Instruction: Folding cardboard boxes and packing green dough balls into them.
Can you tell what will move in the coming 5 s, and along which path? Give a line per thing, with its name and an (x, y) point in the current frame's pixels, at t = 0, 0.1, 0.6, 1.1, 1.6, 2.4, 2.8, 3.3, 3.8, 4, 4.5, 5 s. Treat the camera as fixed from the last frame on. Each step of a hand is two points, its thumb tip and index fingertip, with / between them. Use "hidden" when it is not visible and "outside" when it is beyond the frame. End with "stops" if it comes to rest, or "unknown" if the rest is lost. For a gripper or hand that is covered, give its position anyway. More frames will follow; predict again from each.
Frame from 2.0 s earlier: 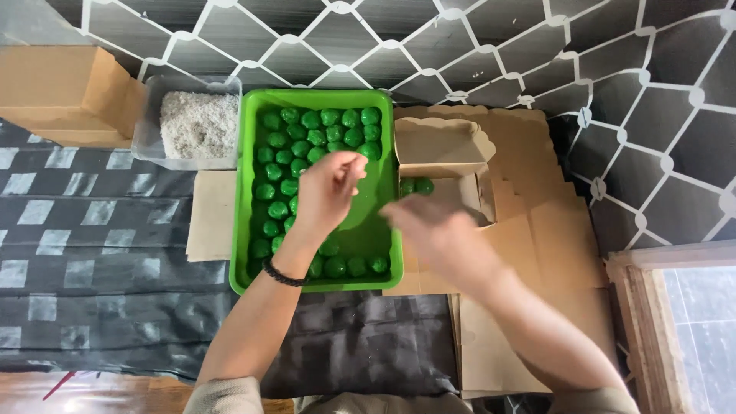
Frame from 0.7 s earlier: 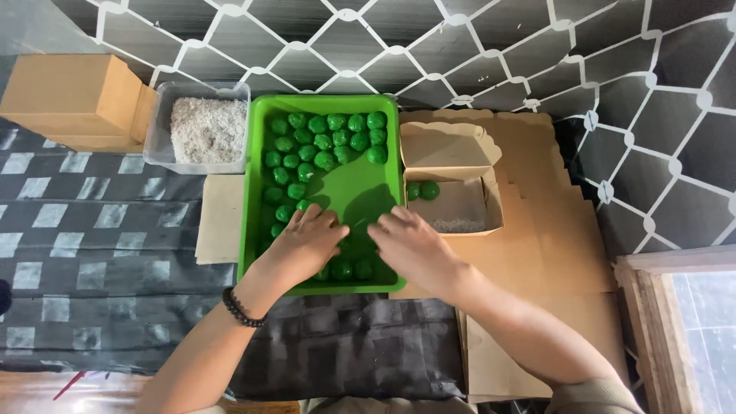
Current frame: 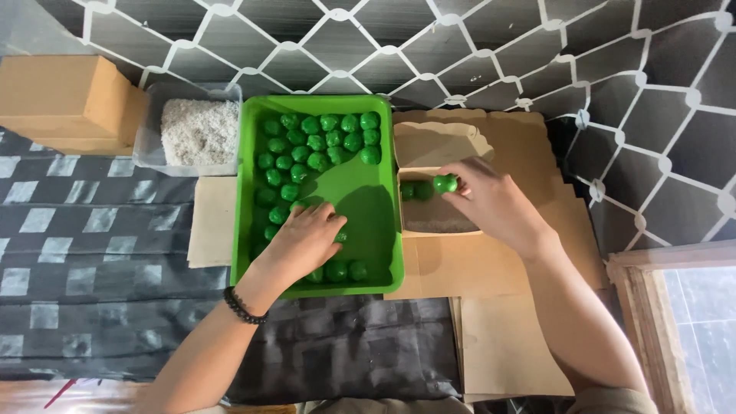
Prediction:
green dough ball: (340, 236) (347, 226) (360, 219) (357, 224) (352, 225) (380, 215) (457, 183) hidden hidden hidden hidden hidden
left hand: (338, 247)/(336, 229) (342, 238)/(344, 218) (357, 233)/(360, 209) (355, 238)/(358, 214) (339, 215)/(341, 194) (339, 191)/(343, 185) (411, 234)/(416, 232) (397, 232)/(413, 236) (394, 232)/(409, 238) (394, 230)/(407, 239) (397, 230)/(411, 238) (404, 224)/(410, 224)
right hand: (447, 196)/(441, 172) (455, 196)/(450, 171) (450, 202)/(446, 180) (448, 202)/(445, 183) (374, 227)/(369, 222) (385, 225)/(374, 206) (464, 195)/(460, 175) (471, 194)/(464, 184) (471, 196)/(461, 185) (472, 196)/(465, 190) (469, 190)/(464, 186) (468, 177)/(467, 183)

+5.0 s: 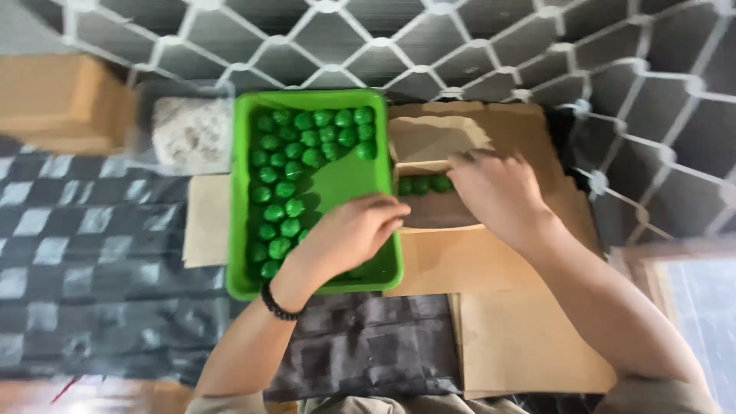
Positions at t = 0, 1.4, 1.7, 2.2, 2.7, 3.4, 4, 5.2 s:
green dough ball: hidden (376, 201) (427, 179) (419, 202) (409, 201) stops
left hand: (399, 220)/(405, 220) (296, 230)/(291, 219) (359, 221)/(361, 211) (391, 227)/(397, 213) (394, 230)/(397, 217) (390, 228)/(396, 215) (367, 191)/(361, 202) (367, 200)/(370, 203)
right hand: (465, 171)/(464, 177) (377, 214)/(368, 192) (430, 192)/(421, 168) (418, 215)/(415, 187) (424, 207)/(401, 180) (435, 202)/(413, 191) (359, 276)/(364, 264) (365, 251)/(359, 236)

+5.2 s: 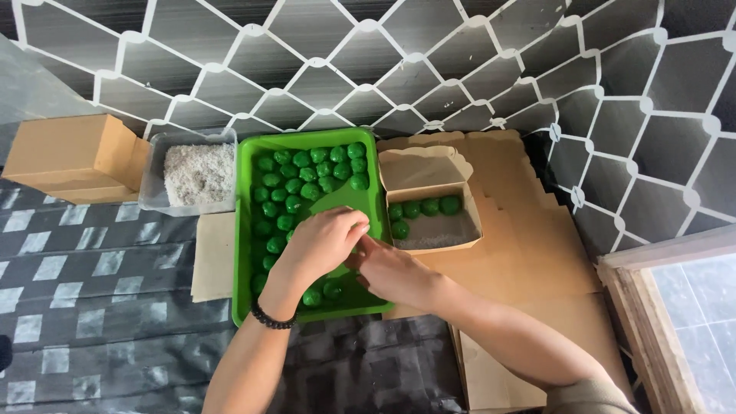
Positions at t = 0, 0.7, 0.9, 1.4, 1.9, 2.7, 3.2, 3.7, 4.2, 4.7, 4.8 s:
green dough ball: hidden (418, 209) (417, 214) (431, 212) (418, 228) stops
green dough ball: (332, 290) (332, 290) (332, 290) (332, 290) (332, 290) (332, 290) (332, 290) (330, 281) (440, 215) (436, 223) (436, 224)
left hand: (360, 227)/(363, 230) (401, 213)/(409, 205) (421, 225)/(413, 211) (399, 210)/(406, 201) (397, 235)/(400, 213) (394, 232)/(399, 216) (308, 215)/(313, 211) (302, 227)/(305, 224) (380, 242)/(386, 230) (390, 250)/(391, 234) (390, 250)/(391, 235)
right hand: (363, 276)/(356, 262) (430, 222)/(424, 191) (425, 226)/(419, 198) (439, 222)/(428, 200) (428, 231)/(417, 216) (426, 227)/(420, 217) (345, 273)/(343, 271) (341, 288)/(334, 272) (445, 228)/(436, 206) (454, 239)/(438, 207) (453, 237)/(437, 206)

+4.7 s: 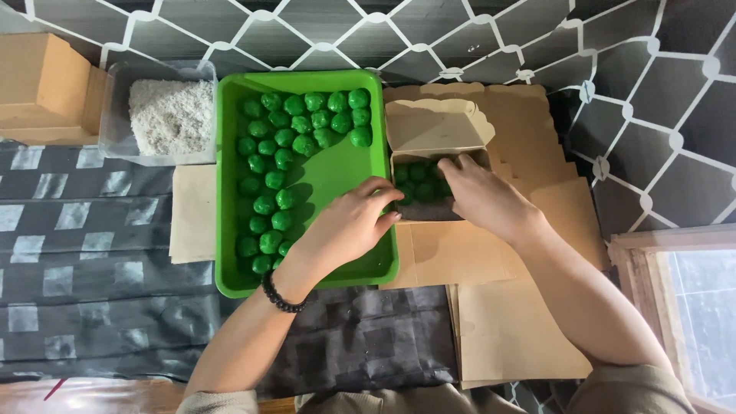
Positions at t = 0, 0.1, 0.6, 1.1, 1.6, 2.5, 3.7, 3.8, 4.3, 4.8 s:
green dough ball: (285, 199) (285, 199) (285, 199) (285, 199) (285, 199) hidden (465, 176) (460, 181) hidden hidden
left hand: (394, 218)/(396, 200) (395, 218)/(396, 201) (396, 218)/(398, 202) (398, 217)/(400, 201) (379, 216)/(385, 196) (254, 203)/(256, 194) (381, 218)/(391, 203) (395, 219)/(403, 208) (400, 215)/(389, 227) (403, 219)/(397, 219)
right hand: (462, 206)/(447, 169) (461, 204)/(446, 168) (461, 202)/(443, 172) (456, 202)/(449, 187) (457, 192)/(450, 175) (300, 213)/(278, 201) (475, 187)/(469, 167) (471, 193)/(462, 170) (473, 189)/(457, 179) (475, 192)/(462, 177)

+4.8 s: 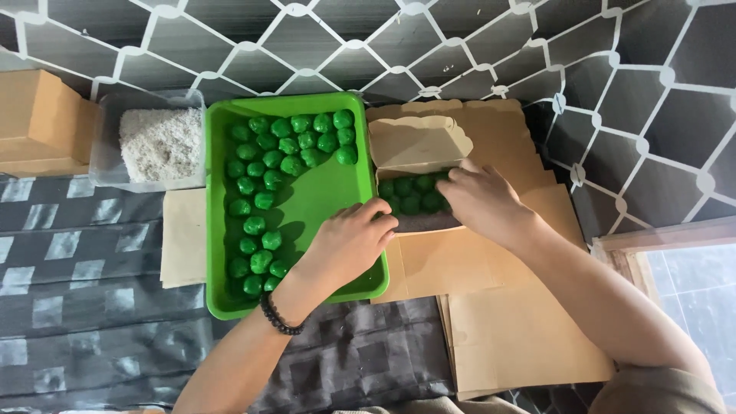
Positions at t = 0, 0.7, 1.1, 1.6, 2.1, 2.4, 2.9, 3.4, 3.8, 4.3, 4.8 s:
brown cardboard box with hinged lid: (421, 175) (421, 175) (422, 173) (441, 149) (441, 176) (438, 177) (438, 178) (436, 177) (438, 178) (439, 175) (446, 164)
left hand: (390, 233)/(385, 233) (372, 146)/(370, 135) (384, 141)/(373, 137) (406, 120)/(387, 93) (391, 165)/(406, 140) (389, 177)/(397, 161) (405, 171)/(382, 150) (403, 179)/(378, 153) (405, 178)/(379, 158) (408, 179)/(381, 158) (420, 176)/(393, 152)
right hand: (459, 203)/(447, 190) (470, 170)/(453, 154) (465, 126)/(475, 118) (501, 111)/(511, 80) (501, 175)/(493, 147) (504, 192)/(490, 168) (499, 181)/(499, 157) (487, 192)/(495, 163) (487, 195)/(495, 162) (491, 190)/(502, 158) (443, 206)/(482, 157)

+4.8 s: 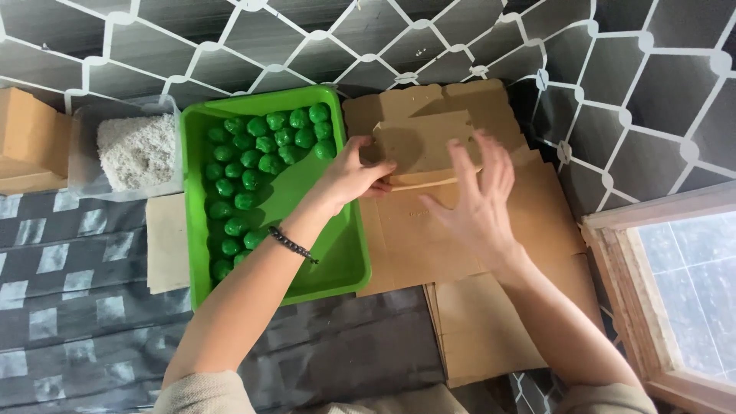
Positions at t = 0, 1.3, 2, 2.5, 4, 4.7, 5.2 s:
brown cardboard box with hinged lid: (424, 151) (433, 146) (406, 137) (22, 145) outside outside outside
left hand: (395, 165)/(371, 142) (408, 141)/(378, 127) (354, 143)/(317, 133) (8, 155)/outside outside (156, 128)/(205, 137) (451, 133)/(457, 95)
right hand: (422, 194)/(454, 141) (466, 134)/(485, 109) (458, 136)/(485, 99) (434, 148)/(446, 103) (436, 159)/(444, 137) (435, 144)/(446, 106) (465, 150)/(476, 103)

